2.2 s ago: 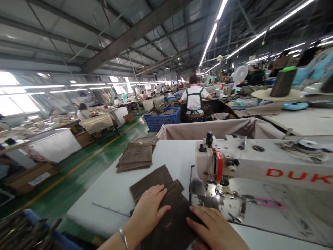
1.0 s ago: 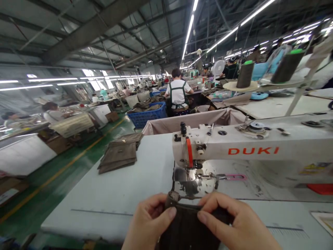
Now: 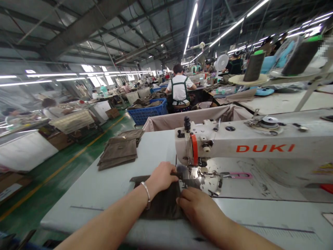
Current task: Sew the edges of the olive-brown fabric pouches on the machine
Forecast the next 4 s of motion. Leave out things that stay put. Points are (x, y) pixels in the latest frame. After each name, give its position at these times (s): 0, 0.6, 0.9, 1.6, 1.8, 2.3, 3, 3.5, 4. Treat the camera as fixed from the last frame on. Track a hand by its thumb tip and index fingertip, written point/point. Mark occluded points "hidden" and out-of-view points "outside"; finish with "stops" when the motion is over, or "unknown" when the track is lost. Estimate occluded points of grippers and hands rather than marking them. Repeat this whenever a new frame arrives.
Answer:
olive-brown fabric pouch: (162, 199) (168, 185) (168, 182) (168, 183) (168, 182) (170, 182) (170, 177) (171, 172) (171, 171)
left hand: (177, 179)/(177, 177) (187, 183)/(195, 177) (188, 180)/(195, 176) (189, 181)/(194, 176) (188, 180)/(194, 176) (188, 196)/(197, 190) (189, 189)/(197, 185) (191, 192)/(196, 190) (190, 187)/(196, 188)
right hand: (183, 203)/(179, 206) (200, 194)/(190, 189) (198, 194)/(189, 190) (198, 194)/(192, 193) (198, 194)/(190, 192) (207, 179)/(210, 178) (201, 207)/(194, 208) (206, 202)/(197, 201) (205, 198)/(195, 193)

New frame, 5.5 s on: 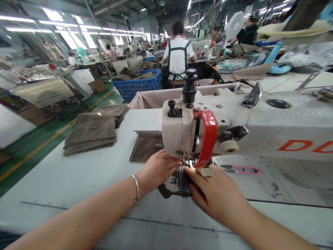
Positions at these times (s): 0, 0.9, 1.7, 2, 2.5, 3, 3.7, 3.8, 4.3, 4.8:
olive-brown fabric pouch: (155, 148) (148, 194) (153, 200) (155, 207) (160, 199) (166, 198) (165, 207) (165, 205) (165, 206) (165, 198)
left hand: (180, 165)/(184, 165) (177, 178)/(184, 173) (175, 178)/(184, 182) (179, 184)/(187, 183) (152, 178)/(147, 161) unknown
right hand: (192, 185)/(192, 182) (194, 187)/(188, 183) (194, 191)/(186, 178) (196, 191)/(189, 182) (194, 185)/(184, 173) (192, 188)/(186, 182) outside outside outside outside/(188, 244)

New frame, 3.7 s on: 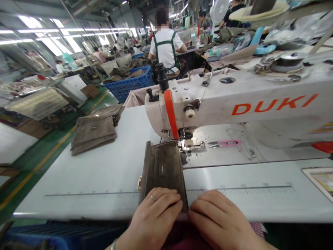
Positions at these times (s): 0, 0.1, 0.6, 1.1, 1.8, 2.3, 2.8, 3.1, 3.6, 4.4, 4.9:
olive-brown fabric pouch: (163, 179) (163, 178) (163, 178) (162, 173) (160, 150) (157, 138) (154, 130) (153, 130) (158, 168) (155, 171) (155, 165)
left hand: (178, 213)/(186, 204) (176, 212)/(185, 204) (182, 211)/(188, 207) (177, 200)/(183, 201) (174, 170)/(181, 170) (174, 154)/(178, 154) (173, 146)/(176, 146) (173, 146)/(176, 147) (172, 167)/(172, 167) (177, 188)/(185, 169) (177, 178)/(185, 168)
right hand: (196, 217)/(187, 217) (197, 216)/(189, 216) (196, 215)/(191, 218) (192, 203)/(183, 201) (186, 180)/(180, 178) (186, 164)/(177, 159) (185, 160)/(178, 157) (184, 160)/(178, 157) (190, 163)/(178, 160) (191, 174)/(186, 177) (191, 167)/(179, 166)

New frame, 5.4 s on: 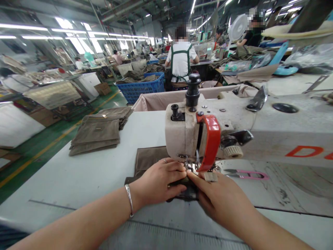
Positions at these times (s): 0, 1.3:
left hand: (185, 188)/(190, 177) (186, 181)/(189, 181)
right hand: (203, 190)/(188, 176) (197, 186)/(192, 189)

